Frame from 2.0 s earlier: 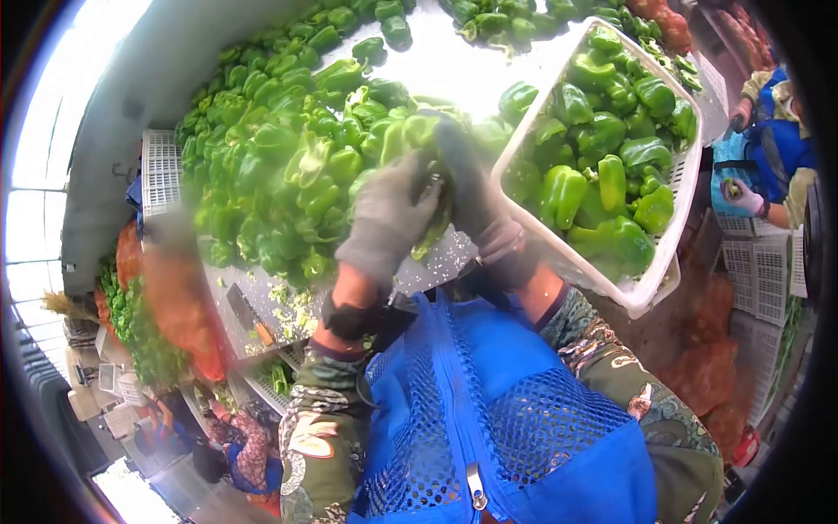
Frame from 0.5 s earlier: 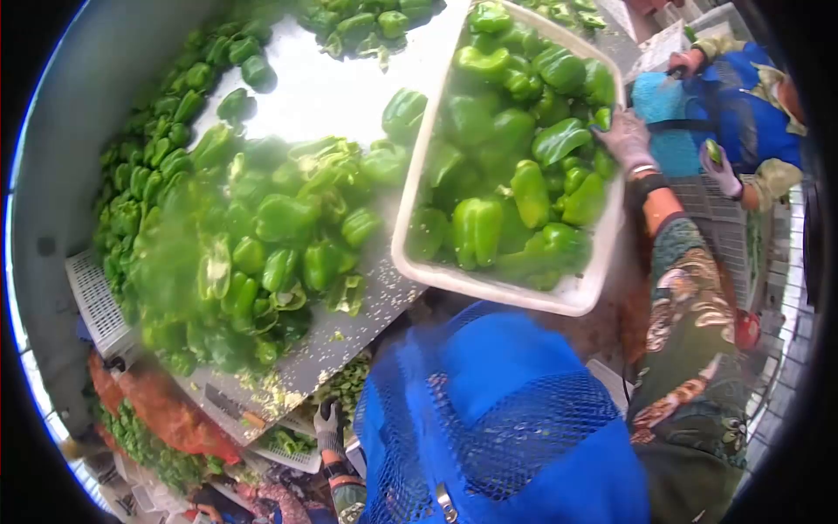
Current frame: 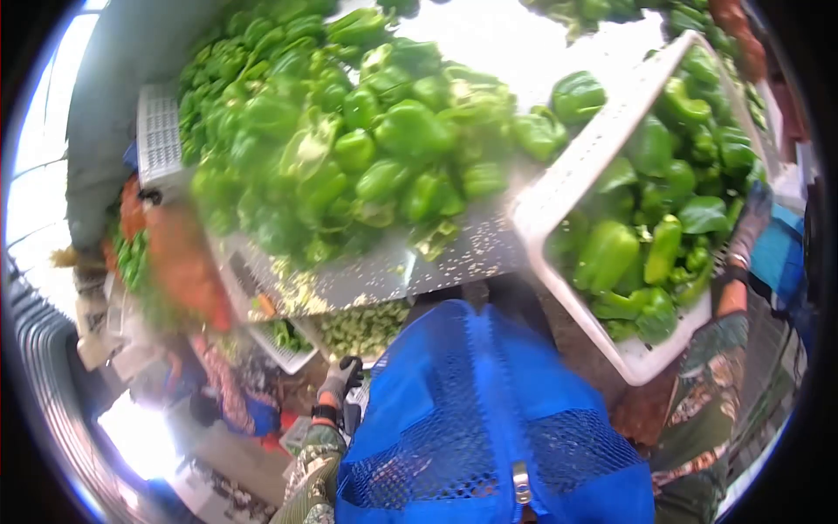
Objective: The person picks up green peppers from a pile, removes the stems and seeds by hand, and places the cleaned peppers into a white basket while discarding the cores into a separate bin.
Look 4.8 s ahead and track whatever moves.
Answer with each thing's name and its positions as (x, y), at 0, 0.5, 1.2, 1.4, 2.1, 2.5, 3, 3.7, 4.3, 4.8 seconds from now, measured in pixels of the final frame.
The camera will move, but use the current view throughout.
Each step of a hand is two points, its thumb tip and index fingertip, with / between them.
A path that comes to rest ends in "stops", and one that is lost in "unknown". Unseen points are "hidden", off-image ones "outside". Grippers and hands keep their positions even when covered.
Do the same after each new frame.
large green pepper half: (412, 131) (412, 131) (325, 139) (345, 185) (307, 209) (312, 214) (328, 237) (342, 245) (317, 249) (240, 293)
left hand: (356, 360)/(358, 361) (370, 282)/(361, 263) (331, 178)/(327, 141) (329, 218)/(327, 189) (294, 253)/(269, 217) (336, 285)/(301, 239) (314, 281)/(304, 238) (300, 343)/(296, 328) (304, 302)/(305, 289) (287, 308)/(266, 287)
right hand: (751, 197)/(756, 181) (736, 189)/(758, 188) (438, 211)/(443, 161) (364, 181)/(332, 174) (304, 238)/(303, 201) (316, 259)/(315, 216) (309, 305)/(305, 249) (364, 258)/(312, 239) (310, 300)/(298, 283) (240, 338)/(204, 289)

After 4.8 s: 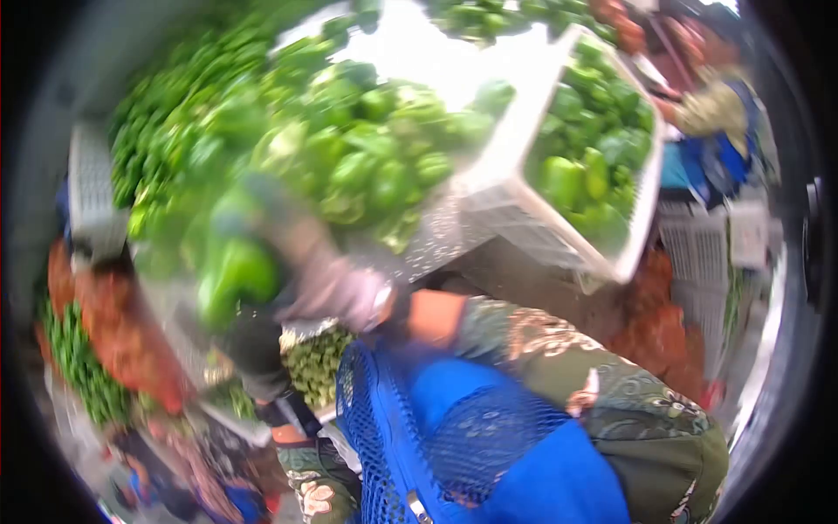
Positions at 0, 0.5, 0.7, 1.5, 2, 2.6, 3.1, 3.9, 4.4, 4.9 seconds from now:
large green pepper half: (238, 269) (627, 178) (649, 169) (634, 146) hidden hidden hidden hidden hidden hidden
long green pepper half: hidden hidden hidden hidden hidden hidden hidden (409, 78) (451, 75) (436, 115)
left hand: (275, 310)/(247, 289) (272, 277)/(311, 260) (300, 253)/(340, 245) (654, 155)/(654, 126) (638, 136)/(646, 109) (647, 104)/(651, 85) (647, 96)/(638, 66) (395, 72)/(385, 73) (438, 126)/(446, 80) (459, 175)/(458, 144)
right hand: (254, 313)/(223, 224) (618, 193)/(647, 162) (640, 187)/(666, 160) (642, 176)/(657, 157) (641, 118)/(654, 114) (631, 120)/(649, 113) (619, 122)/(640, 108) (595, 100)/(569, 82) (458, 96)/(456, 58) (463, 134)/(437, 116)

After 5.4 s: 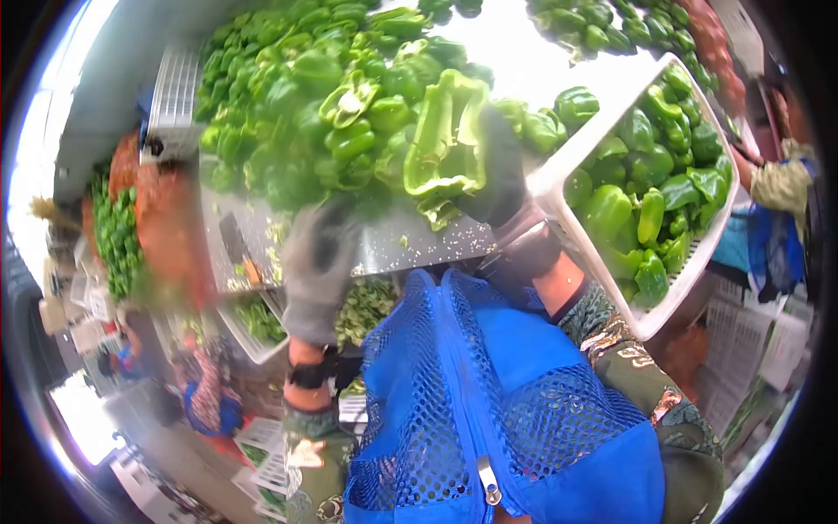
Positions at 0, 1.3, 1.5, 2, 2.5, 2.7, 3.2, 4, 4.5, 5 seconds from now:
long green pepper half: (448, 138) (406, 155) (398, 150) (393, 42) (700, 129) (700, 134) (699, 144) (698, 159) stops
wide green pepper half: hidden hidden hidden hidden hidden hidden hidden (509, 79) (532, 140) (496, 155)
left hand: (358, 234)/(345, 205) (332, 180)/(338, 171) (381, 206)/(374, 183) (323, 246)/(320, 225) (381, 153)/(431, 149) (395, 162)/(435, 172) (385, 185)/(401, 181) (505, 90)/(515, 69) (489, 176)/(509, 114) (491, 188)/(496, 143)
right hand: (492, 117)/(451, 105) (407, 144)/(385, 129) (406, 172)/(399, 139) (409, 111)/(474, 30) (688, 148)/(702, 126) (706, 146)/(723, 149) (703, 139)/(717, 132) (650, 115)/(647, 90) (529, 133)/(515, 101) (504, 145)/(497, 117)

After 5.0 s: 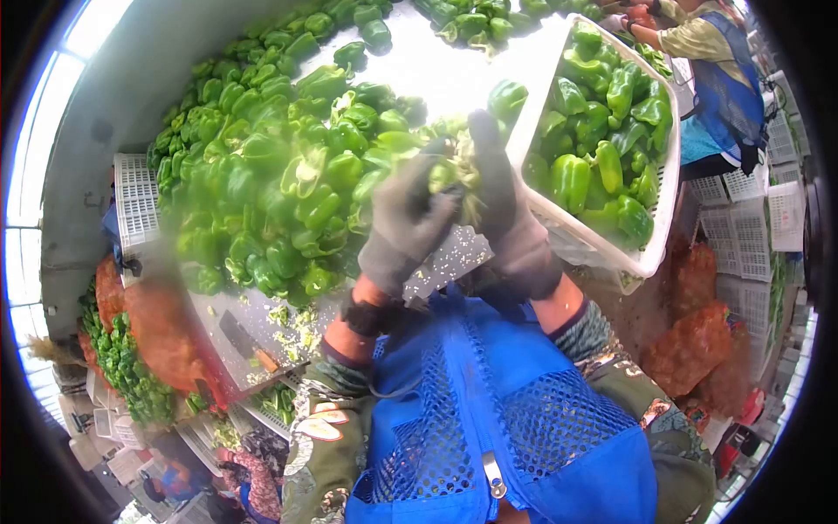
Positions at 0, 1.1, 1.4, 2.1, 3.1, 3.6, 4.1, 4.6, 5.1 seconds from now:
wide green pepper half: (452, 164) (393, 187) (385, 211) (399, 198) (342, 213) (277, 143) (443, 94) hidden hidden
slim green pepper half: hidden hidden hidden hidden hidden hidden hidden (377, 175) (375, 157)
left hand: (459, 192)/(448, 154) (336, 249)/(326, 238) (328, 313)/(304, 286) (390, 222)/(377, 186) (336, 242)/(325, 227) (286, 258)/(286, 244) (270, 182)/(327, 150) (298, 230)/(335, 220) (388, 170)/(392, 149)
right hand: (455, 153)/(440, 134) (453, 116)/(397, 135) (413, 148)/(380, 148) (419, 154)/(384, 156) (361, 180)/(335, 172) (278, 158)/(291, 131) (446, 127)/(440, 100) (660, 177)/(670, 144) (650, 146)/(665, 126)

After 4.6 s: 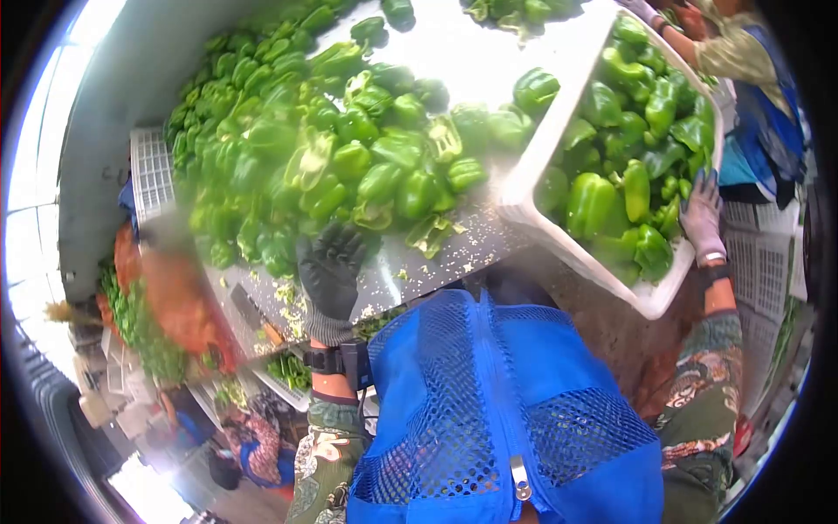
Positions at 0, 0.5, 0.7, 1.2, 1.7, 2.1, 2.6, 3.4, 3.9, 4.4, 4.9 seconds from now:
slim green pepper half: (380, 181) (379, 163) (378, 155) (377, 137) (426, 176) (436, 201) (433, 205) (395, 269) (419, 259) (419, 264) (576, 199)
left hand: (298, 238)/(336, 227) (398, 165)/(404, 142) (400, 151)/(402, 138) (355, 164)/(330, 123) (342, 176)/(320, 147) (396, 213)/(400, 146) (401, 200)/(378, 189) (383, 295)/(375, 277) (401, 254)/(394, 234) (410, 261)/(394, 248) (311, 359)/(306, 346)
right hand: (688, 202)/(704, 169) (682, 166)/(702, 147) (707, 160)/(715, 146) (378, 173)/(403, 121) (449, 143)/(380, 154) (443, 181)/(397, 188) (426, 187)/(396, 191) (376, 261)/(362, 229) (410, 231)/(388, 220) (403, 256)/(382, 228) (646, 185)/(648, 163)

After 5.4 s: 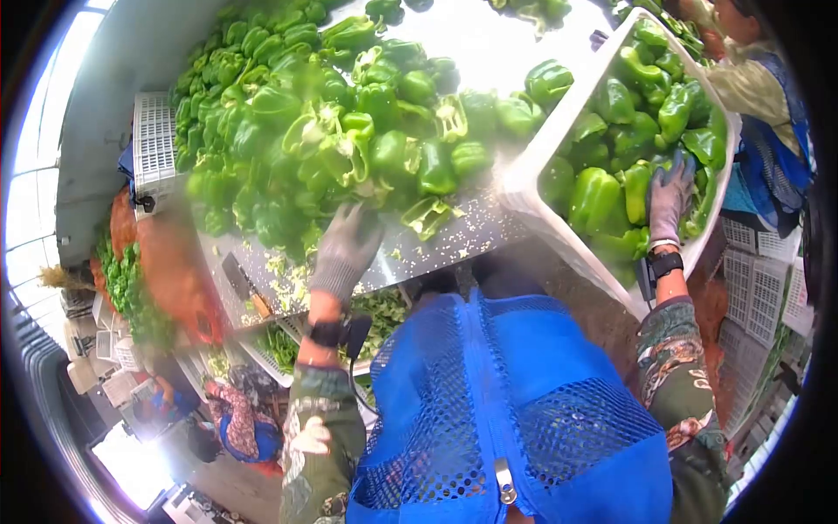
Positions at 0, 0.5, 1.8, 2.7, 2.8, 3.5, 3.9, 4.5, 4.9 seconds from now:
slim green pepper half: (665, 168) (666, 188) stops
short green pepper half with stem: hidden (408, 123) (412, 235) (377, 217) (380, 214) (387, 223) (392, 220) (364, 247) (373, 241)
left hand: (378, 228)/(366, 204) (407, 146)/(391, 113) (317, 172)/(288, 149) (367, 230)/(367, 209) (381, 230)/(370, 199) (390, 228)/(390, 218) (295, 231)/(286, 213) (380, 264)/(351, 213) (391, 254)/(383, 231)
right hand: (663, 169)/(681, 151) (688, 175)/(694, 148) (440, 209)/(401, 177) (391, 189)/(361, 197) (392, 190)/(369, 190) (382, 211)/(374, 183) (400, 160)/(351, 204) (343, 178)/(315, 208) (342, 202)/(338, 225)

